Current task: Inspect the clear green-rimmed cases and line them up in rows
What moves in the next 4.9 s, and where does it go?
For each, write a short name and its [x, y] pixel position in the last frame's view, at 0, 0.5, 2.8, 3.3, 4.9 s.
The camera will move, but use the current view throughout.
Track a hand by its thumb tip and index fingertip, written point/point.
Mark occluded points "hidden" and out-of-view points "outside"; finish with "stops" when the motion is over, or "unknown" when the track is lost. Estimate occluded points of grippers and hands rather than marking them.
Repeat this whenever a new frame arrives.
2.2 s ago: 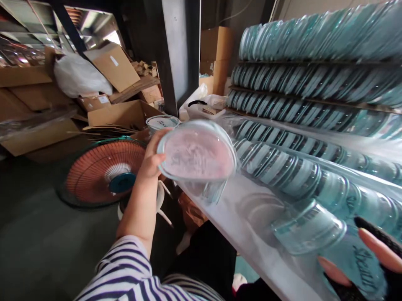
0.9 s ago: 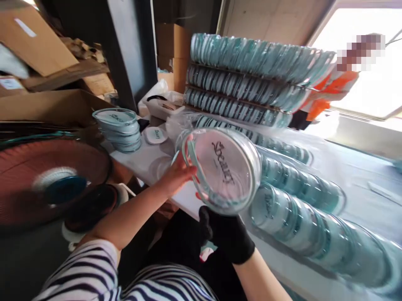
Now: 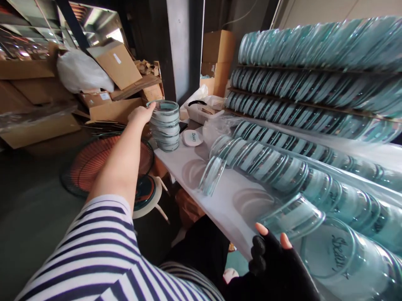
clear green-rimmed case: hidden hidden [360, 262] [380, 264] [349, 256]
left hand: [158, 100]/[149, 110] [267, 225]/[273, 187] [286, 242]/[296, 221] [309, 250]/[326, 222] [269, 261]/[302, 246]

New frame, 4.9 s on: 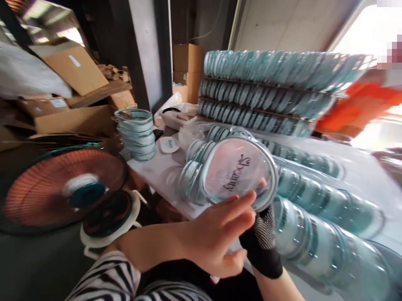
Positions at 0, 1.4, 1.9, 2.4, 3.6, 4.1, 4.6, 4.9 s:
clear green-rimmed case: outside outside outside [389, 287] [345, 261] [343, 261] [337, 258] [344, 257]
clear green-rimmed case: [291, 230] [291, 230] [291, 230] [285, 230] [237, 199] [236, 198] [216, 183] [216, 183]
clear green-rimmed case: [317, 247] [317, 247] [317, 247] [313, 250] [270, 224] [264, 217] [267, 219] [266, 220]
clear green-rimmed case: [349, 268] [349, 268] [349, 268] [352, 268] [307, 241] [304, 238] [295, 238] [301, 237]

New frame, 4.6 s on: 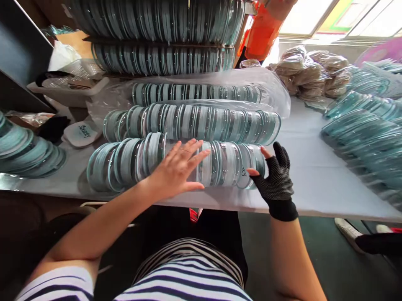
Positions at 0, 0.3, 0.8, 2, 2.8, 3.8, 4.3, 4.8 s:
clear green-rimmed case: [258, 166] [261, 163] [257, 160] [254, 158] [248, 162] [245, 167] [248, 164] [258, 188]
clear green-rimmed case: [209, 163] [211, 163] [198, 160] [173, 155] stops
clear green-rimmed case: [234, 165] [236, 162] [226, 162] [197, 162] stops
left hand: [199, 182]/[206, 151] [207, 182]/[220, 157] [203, 179]/[205, 161] [187, 178]/[206, 160] [188, 178]/[204, 159] [188, 179]/[206, 159] [187, 178]/[206, 160] [216, 216]/[238, 213]
right hand: [246, 168]/[259, 147] [229, 173]/[234, 153] [235, 174]/[239, 156] [248, 177]/[280, 164] [269, 174]/[272, 163] [274, 177]/[270, 162] [276, 175]/[272, 164] [282, 177]/[263, 166]

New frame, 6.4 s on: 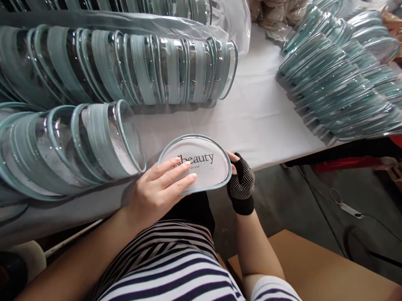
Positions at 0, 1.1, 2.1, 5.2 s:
clear green-rimmed case: [195, 164] [110, 219] outside hidden

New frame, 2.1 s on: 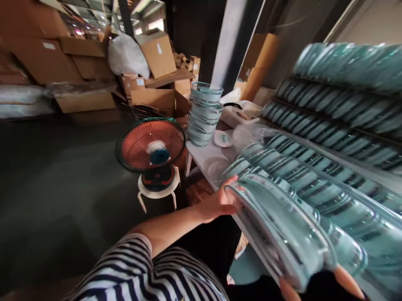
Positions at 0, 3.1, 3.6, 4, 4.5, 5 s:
clear green-rimmed case: [280, 230] hidden [216, 78] [236, 83] [236, 83] hidden
clear green-rimmed case: [236, 174] [236, 174] [236, 174] [236, 174] [236, 169] [245, 185]
clear green-rimmed case: [250, 183] [250, 183] [250, 183] [250, 183] [247, 177] [255, 193]
clear green-rimmed case: [263, 191] [263, 191] [263, 191] [263, 191] [259, 187] [263, 203]
clear green-rimmed case: [275, 201] [275, 201] [275, 201] [275, 201] [274, 200] [286, 218]
clear green-rimmed case: [298, 222] [298, 222] [298, 222] [298, 222] [295, 222] [313, 248]
clear green-rimmed case: [331, 254] [331, 254] [331, 254] [331, 254] [332, 253] [356, 283]
right hand: [276, 268]/[309, 251] [285, 240]/[287, 222] [287, 248]/[285, 229] [328, 276]/[320, 262] [308, 249]/[346, 248] [343, 284]/[354, 273]

